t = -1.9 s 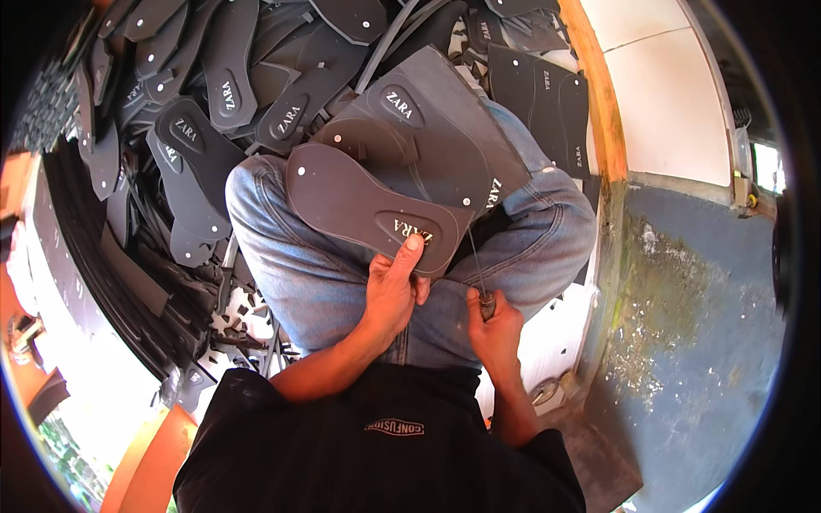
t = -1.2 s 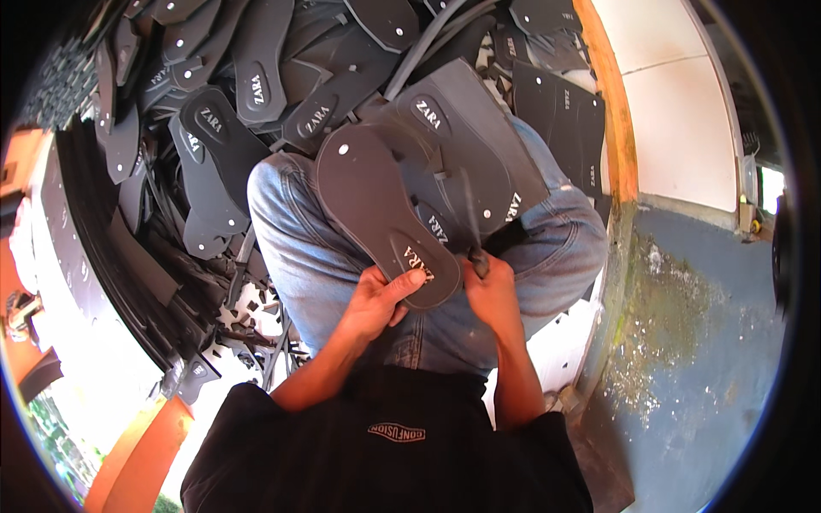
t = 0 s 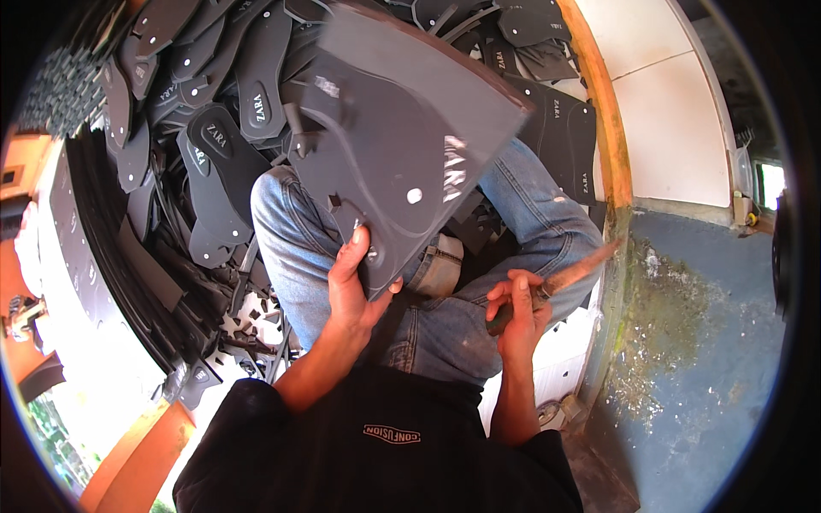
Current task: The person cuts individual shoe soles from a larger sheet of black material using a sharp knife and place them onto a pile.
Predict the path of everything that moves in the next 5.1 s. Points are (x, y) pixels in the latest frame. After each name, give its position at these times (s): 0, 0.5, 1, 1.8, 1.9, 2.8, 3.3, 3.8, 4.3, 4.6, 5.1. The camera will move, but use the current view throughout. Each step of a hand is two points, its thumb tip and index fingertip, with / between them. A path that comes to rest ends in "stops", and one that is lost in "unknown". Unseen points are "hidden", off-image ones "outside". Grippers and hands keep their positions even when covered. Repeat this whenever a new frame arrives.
knife: (558, 282) (469, 323) (462, 312) (441, 288) hidden hidden hidden (400, 230) (444, 313) (446, 315) (452, 194)
black ZARA sole: hidden hidden hidden hidden hidden hidden (355, 254) (334, 300) (371, 323) (368, 326) (387, 329)
black ZARA sole blank: (398, 141) (418, 221) (421, 213) (408, 205) (410, 205) (395, 210) stops
left hand: (356, 231)/(379, 224) (410, 267)/(413, 283) (411, 258)/(413, 279) (412, 259)/(414, 285) (414, 257)/(415, 284) (394, 262)/(397, 285) (365, 299)/(368, 313) (298, 249)/(319, 246) (368, 262)/(379, 263) (376, 271)/(382, 274) (395, 259)/(408, 274)
right hand: (524, 279)/(512, 274) (461, 346)/(475, 357) (461, 341)/(470, 349) (441, 299)/(444, 301) (429, 293)/(434, 284) (418, 241)/(431, 226) (377, 180)/(393, 185) (356, 276)/(365, 289) (435, 320)/(455, 335) (440, 319)/(453, 331) (432, 236)/(436, 256)

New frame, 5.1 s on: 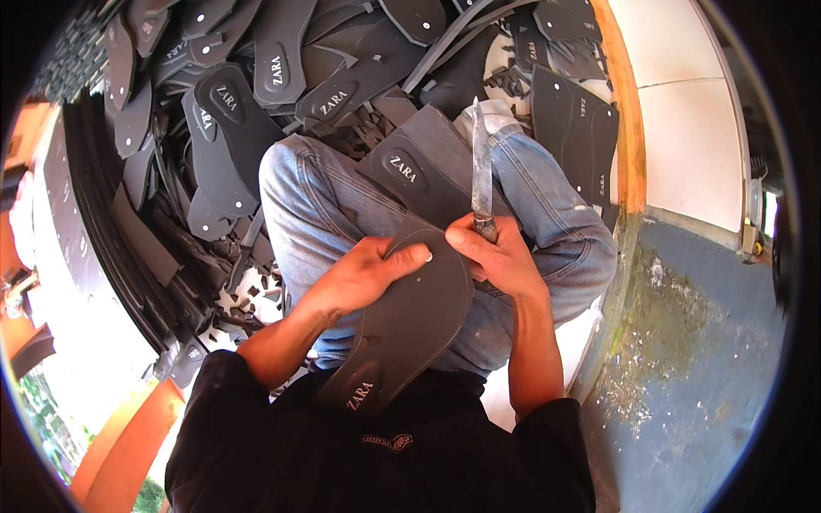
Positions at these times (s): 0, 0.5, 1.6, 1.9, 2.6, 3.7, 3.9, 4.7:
knife: (482, 180) (556, 240) (492, 225) (472, 285) (431, 230) (479, 283) (444, 251) (528, 222)
black ZARA sole: (404, 318) (419, 204) (390, 230) (380, 287) (389, 323) (374, 213) (346, 218) (127, 92)
left hand: (418, 244)/(427, 260) (448, 227)/(462, 234) (410, 268)/(420, 265) (356, 183)/(361, 196) (420, 236)/(416, 244) (446, 262)/(442, 262) (415, 258)/(412, 254) (388, 233)/(390, 223)
right hand: (459, 223)/(459, 243) (504, 254)/(499, 269) (457, 264)/(461, 282) (443, 317)/(454, 329) (434, 249)/(450, 259) (478, 304)/(485, 311) (453, 278)/(465, 286) (503, 246)/(496, 251)

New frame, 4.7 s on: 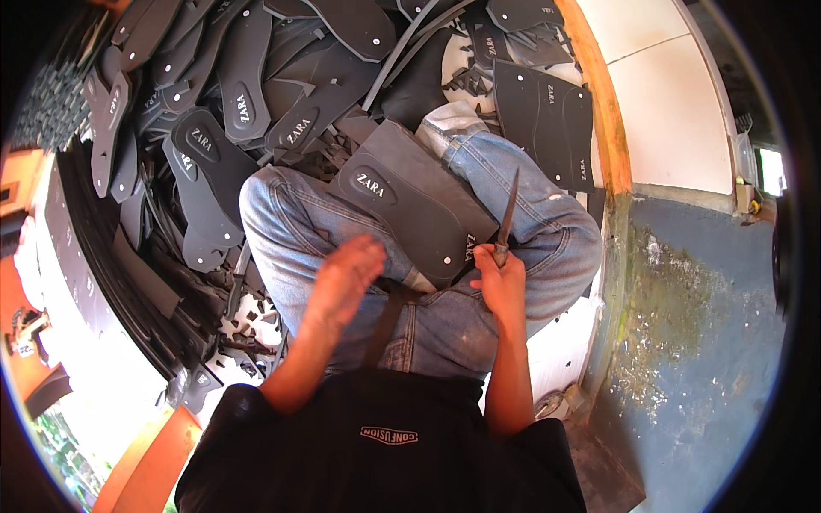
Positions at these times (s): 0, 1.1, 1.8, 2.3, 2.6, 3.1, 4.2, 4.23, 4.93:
knife: (507, 221) (482, 325) (467, 319) (454, 301) hidden hidden (346, 125) (359, 125) (479, 260)
black ZARA sole blank: (413, 205) (390, 239) (383, 242) (375, 240) (372, 240) (369, 243) (337, 268) (330, 273) (325, 252)
left hand: (365, 247)/(370, 237) (402, 286)/(408, 284) (394, 298)/(397, 289) (388, 302)/(394, 292) (387, 303)/(395, 296) (387, 304)/(395, 294) (345, 344)/(354, 322) (340, 346)/(350, 323) (274, 187)/(287, 181)
right hand: (483, 248)/(479, 253) (475, 334)/(491, 353) (465, 335)/(472, 340) (452, 313)/(459, 311) (445, 301)/(448, 288) (429, 272)/(431, 257) (345, 172)/(345, 177) (354, 169)/(350, 178) (440, 292)/(447, 305)

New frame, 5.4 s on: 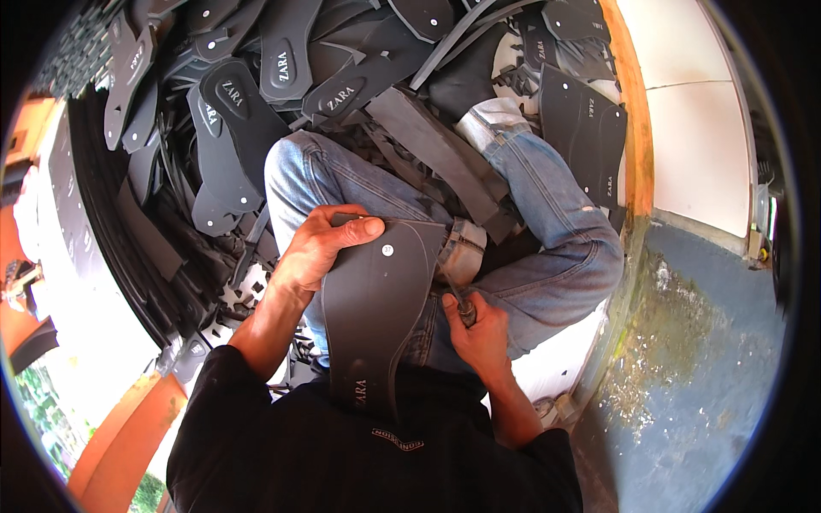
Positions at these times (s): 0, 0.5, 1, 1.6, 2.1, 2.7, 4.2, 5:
knife: (457, 295) (459, 240) (596, 190) (520, 284) (496, 291) (525, 210) (588, 204) (495, 297)
black ZARA sole blank: (375, 308) (394, 314) (426, 258) (433, 211) (413, 218) (406, 227) (409, 207) (415, 218)
left hand: (381, 220)/(379, 228) (424, 255)/(420, 250) (416, 207)/(435, 210) (478, 247)/(477, 247) (453, 264)/(451, 259) (447, 282)/(448, 268) (447, 236)/(450, 217) (453, 253)/(457, 247)
right hand: (449, 297)/(467, 316) (452, 249)/(457, 245) (530, 206)/(522, 212) (507, 293)/(513, 314) (490, 305)/(495, 318) (485, 242)/(485, 260) (525, 213)/(523, 232) (485, 308)/(490, 324)

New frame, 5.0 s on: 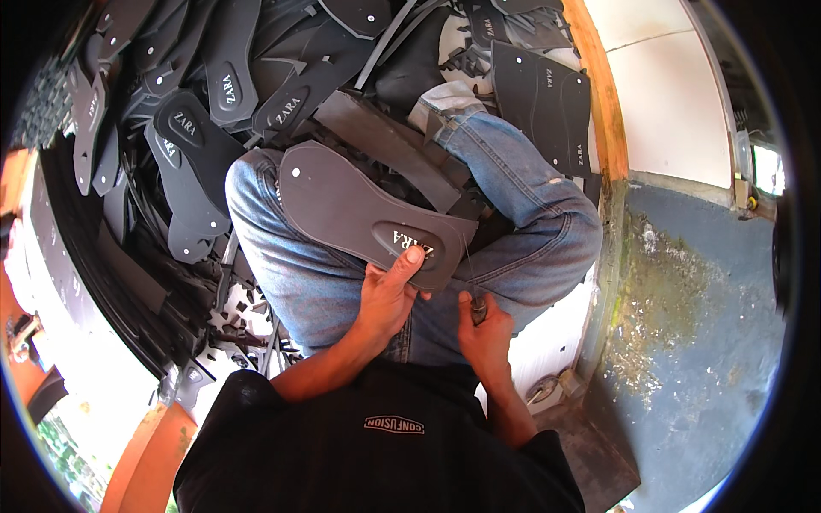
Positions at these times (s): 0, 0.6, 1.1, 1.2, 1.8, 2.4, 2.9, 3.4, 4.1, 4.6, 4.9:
knife: (472, 285) (468, 303) (456, 309) (451, 305) (484, 225) (480, 219) (480, 202) (475, 202) (512, 215) (547, 223) (563, 216)
black ZARA sole blank: (372, 218) (345, 233) (344, 235) (343, 234) (319, 156) hidden hidden hidden hidden hidden hidden
black ZARA sole: (310, 87) (310, 87) (310, 87) (310, 87) (310, 87) (310, 87) (310, 87) outside (222, 30) stops
black sheet with three sole outlines: (543, 108) (543, 108) (543, 108) (543, 108) (543, 108) (543, 108) (543, 108) (543, 108) (543, 111) outside (416, 203)
left hand: (414, 248)/(420, 241) (377, 285)/(387, 278) (379, 284)/(388, 274) (379, 289)/(388, 276) (341, 237)/(347, 219) (358, 90)/(335, 64) (366, 91)/(347, 63) (288, 54)/(285, 51) (504, 85)/(475, 74) (452, 41)/(437, 27) (315, 192)/(319, 176)
right hand: (463, 297)/(471, 313) (461, 310)/(474, 319) (461, 326)/(470, 324) (457, 321)/(466, 318) (461, 251)/(471, 270) (462, 246)/(468, 260) (457, 236)/(463, 250) (451, 231)/(455, 243) (481, 221)/(480, 236) (515, 217)/(505, 224) (529, 228)/(511, 211)

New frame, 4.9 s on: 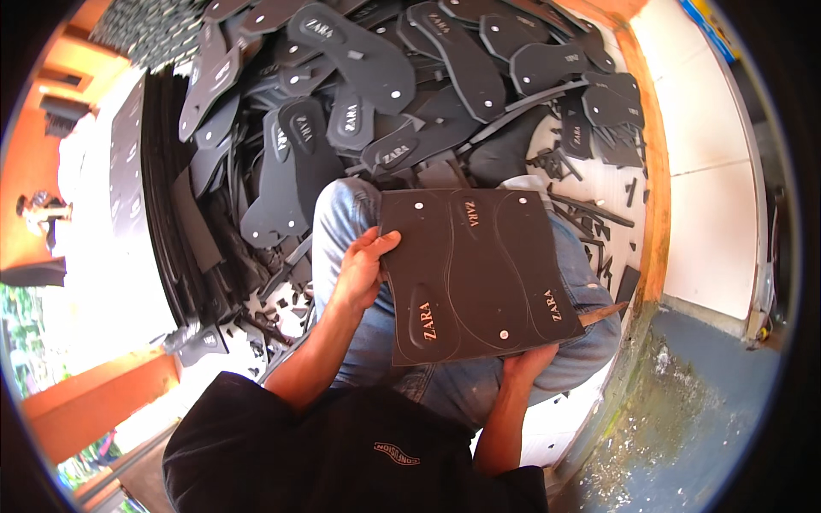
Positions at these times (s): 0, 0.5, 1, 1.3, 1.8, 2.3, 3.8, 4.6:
knife: (590, 319) (572, 339) (492, 378) (486, 378) (477, 362) (478, 352) hidden hidden
black sheet with three sole outlines: (475, 273) (476, 260) (482, 269) (480, 269) (471, 265) (470, 264) (471, 253) (470, 255)
left hand: (398, 235)/(405, 224) (442, 300)/(445, 293) (436, 295)/(447, 299) (436, 293)/(447, 298) (435, 293)/(441, 314) (437, 295)/(439, 323) (451, 287)/(449, 320) (447, 287)/(447, 319)
right hand: (559, 323)/(548, 304) (532, 339)/(526, 341) (483, 403)/(482, 394) (480, 400)/(479, 393) (471, 384)/(471, 386) (475, 365)/(478, 368) (440, 312)/(450, 296) (453, 268)/(460, 262)

